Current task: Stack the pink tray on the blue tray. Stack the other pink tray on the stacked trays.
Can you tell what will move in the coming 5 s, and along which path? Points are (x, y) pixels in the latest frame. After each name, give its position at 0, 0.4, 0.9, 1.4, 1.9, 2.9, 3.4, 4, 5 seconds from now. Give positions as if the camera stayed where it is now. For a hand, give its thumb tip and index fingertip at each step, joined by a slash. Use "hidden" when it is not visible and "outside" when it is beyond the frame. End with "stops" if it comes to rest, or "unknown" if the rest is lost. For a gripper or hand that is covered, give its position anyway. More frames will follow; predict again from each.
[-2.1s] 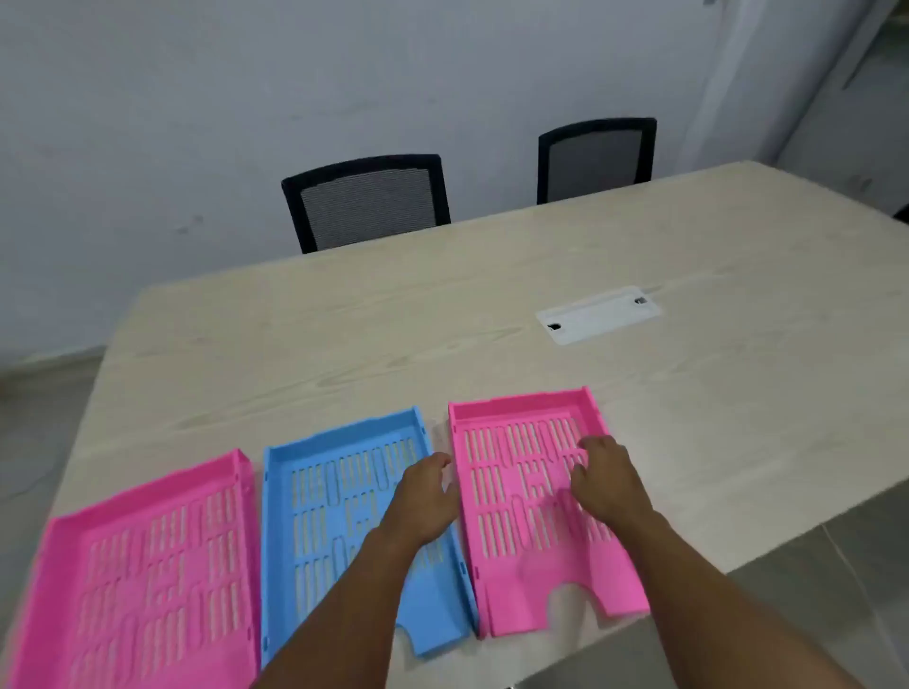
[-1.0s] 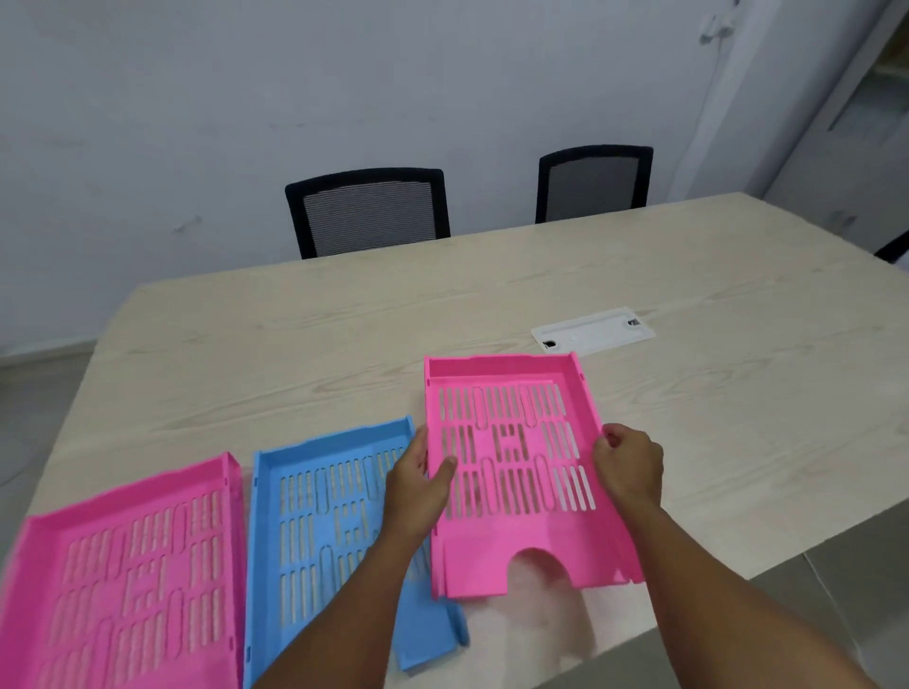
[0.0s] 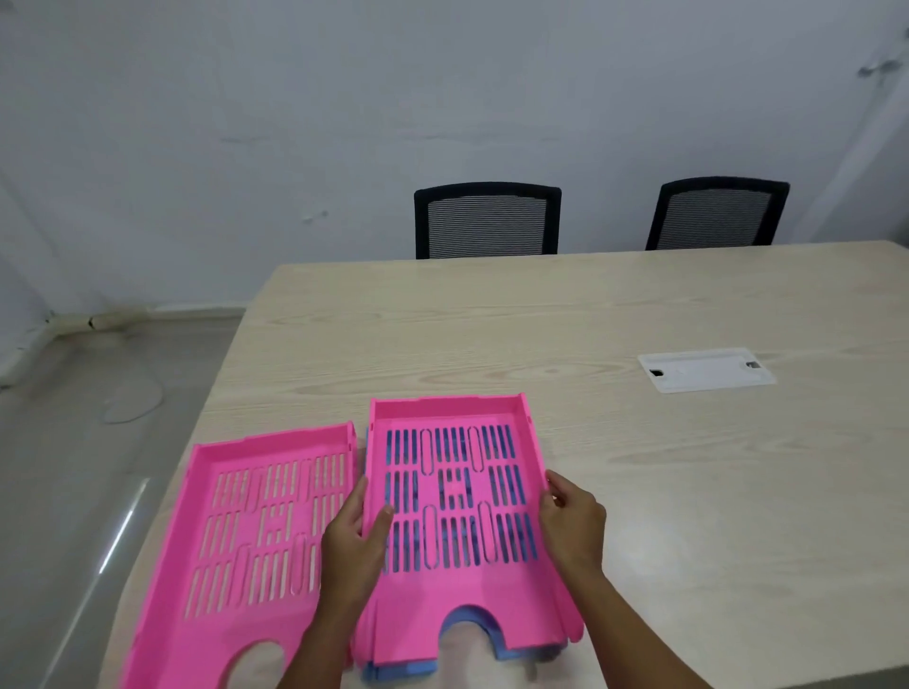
pink plastic letter tray: (460, 519) (455, 519) (458, 519) (460, 515) (461, 519) (411, 531) (411, 531) (411, 531) hidden
pink plastic letter tray: (259, 551) (259, 551) (259, 551) (259, 551) (259, 551) (271, 551) (268, 536) (375, 461) (475, 505)
left hand: (391, 511)/(364, 476) (385, 518)/(354, 486) (373, 515)/(366, 498) (374, 512)/(384, 504) (379, 515)/(378, 497) (157, 559)/(159, 532) (160, 564)/(161, 548) (263, 509)/(253, 474) (403, 527)/(387, 498)
right hand: (553, 498)/(536, 482) (544, 493)/(533, 470) (541, 490)/(523, 473) (546, 496)/(524, 489) (549, 501)/(537, 483) (297, 511)/(329, 472) (315, 518)/(334, 490) (447, 457)/(457, 421) (562, 482)/(551, 461)

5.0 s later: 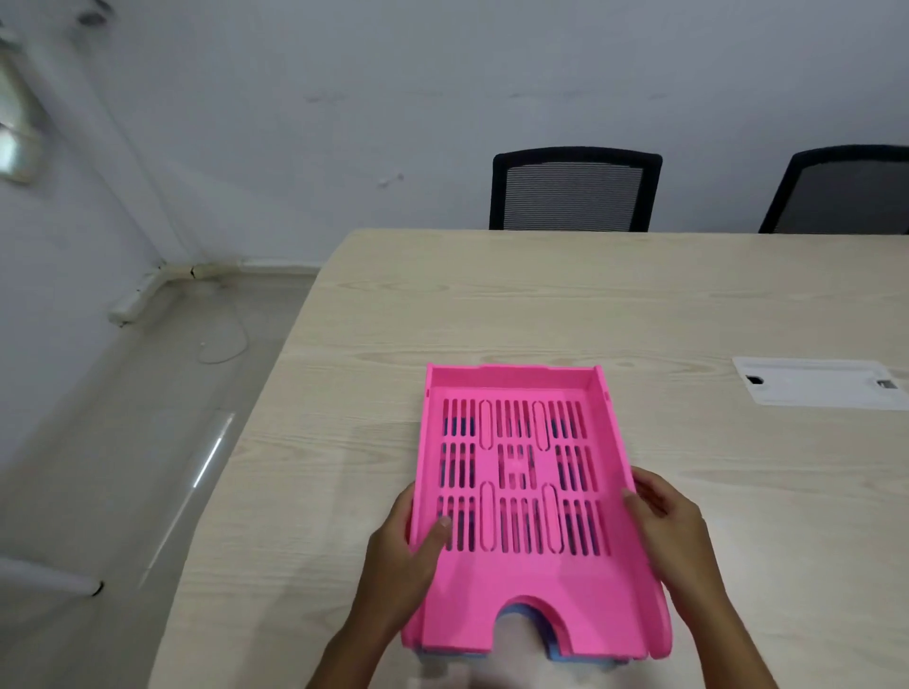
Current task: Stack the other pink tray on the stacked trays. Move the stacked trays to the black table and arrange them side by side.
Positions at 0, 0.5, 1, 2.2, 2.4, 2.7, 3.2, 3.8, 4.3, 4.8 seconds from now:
blue plastic letter tray: (521, 520) (517, 518) (515, 522) (223, 610) (93, 678) outside outside outside outside outside
pink plastic letter tray: (525, 500) (520, 499) (520, 504) (186, 610) (36, 688) outside outside outside outside outside
left hand: (449, 515)/(436, 482) (430, 481)/(453, 492) (435, 499)/(460, 507) outside/(91, 682) outside outside outside outside outside outside
right hand: (627, 496)/(617, 470) (614, 476)/(589, 474) (613, 484)/(582, 486) (241, 533)/(244, 558) (88, 581)/(114, 607) outside outside outside outside outside

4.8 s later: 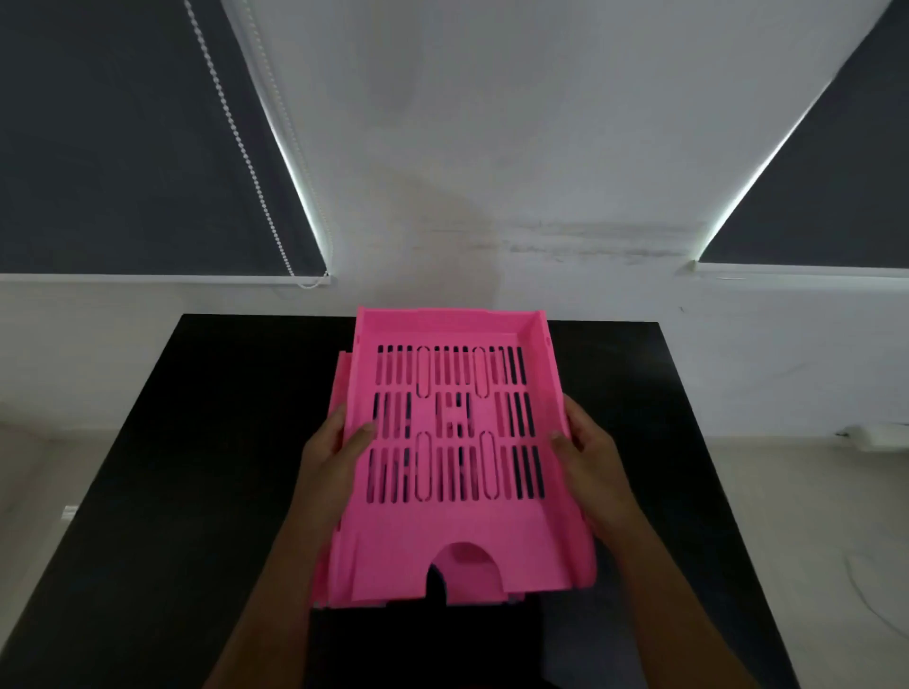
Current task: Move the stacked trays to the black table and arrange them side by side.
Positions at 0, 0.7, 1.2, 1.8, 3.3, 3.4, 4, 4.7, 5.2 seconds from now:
pink plastic letter tray: (433, 476) (433, 476) (433, 476) (433, 476) (236, 477) (242, 485) (259, 479) stops
pink plastic letter tray: (456, 445) (632, 480) (615, 479) (608, 473) stops
left hand: (371, 428)/(369, 397) (600, 452)/(553, 424) (578, 458)/(546, 431) (533, 424)/(524, 394) (117, 468)/(116, 447) (120, 479)/(134, 461) (210, 467)/(194, 437) (337, 494)/(320, 451) (342, 492)/(326, 448)
right hand: (544, 425)/(537, 393) (728, 461)/(705, 440) (700, 466)/(683, 447) (636, 423)/(627, 410) (277, 471)/(272, 441) (274, 476)/(268, 447) (335, 459)/(346, 426) (495, 500)/(519, 470) (505, 498)/(518, 453)

